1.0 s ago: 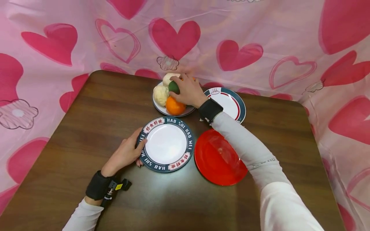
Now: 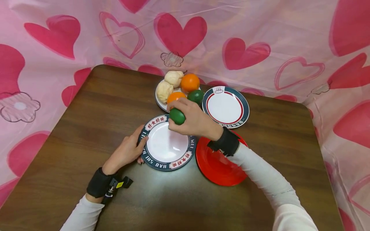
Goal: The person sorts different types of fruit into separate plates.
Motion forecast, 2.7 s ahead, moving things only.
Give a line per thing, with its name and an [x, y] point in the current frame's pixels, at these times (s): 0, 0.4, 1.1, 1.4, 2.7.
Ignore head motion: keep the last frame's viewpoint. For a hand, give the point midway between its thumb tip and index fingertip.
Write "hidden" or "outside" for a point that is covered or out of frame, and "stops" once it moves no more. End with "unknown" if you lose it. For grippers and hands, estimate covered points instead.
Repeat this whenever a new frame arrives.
green lime: hidden [169, 138] [167, 140] [171, 140] [173, 128]

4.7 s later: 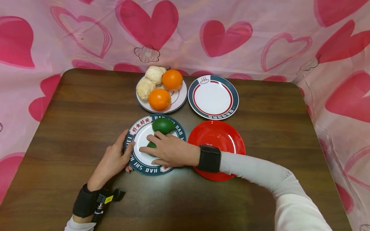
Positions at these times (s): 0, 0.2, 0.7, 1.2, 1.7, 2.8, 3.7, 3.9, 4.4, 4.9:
green lime: [153, 147] [155, 146] [161, 143] stops
orange: [160, 99] [160, 99] [160, 99] [160, 99] [160, 99] [171, 98] [216, 132] [215, 136] [213, 138] [201, 145]
left hand: [129, 137] [129, 137] [131, 137] [126, 119] [164, 88] [175, 98] [223, 139] [221, 143] [222, 142] [203, 89]
right hand: [143, 158] [149, 155] [236, 133] [236, 148] [234, 149] stops

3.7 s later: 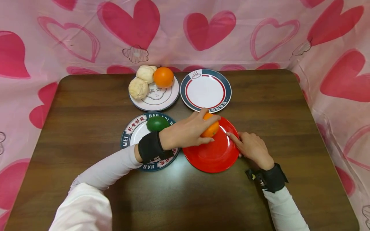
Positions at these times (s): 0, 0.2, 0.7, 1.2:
orange: [209, 125] [209, 130] [207, 131] [196, 139]
left hand: [215, 131] [214, 136] [214, 135] [190, 83]

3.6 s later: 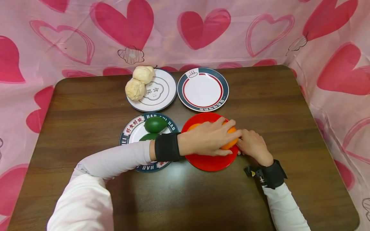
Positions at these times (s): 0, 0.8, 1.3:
left hand: [233, 145] [229, 151] [221, 148]
right hand: [234, 141] [231, 133] [223, 83]

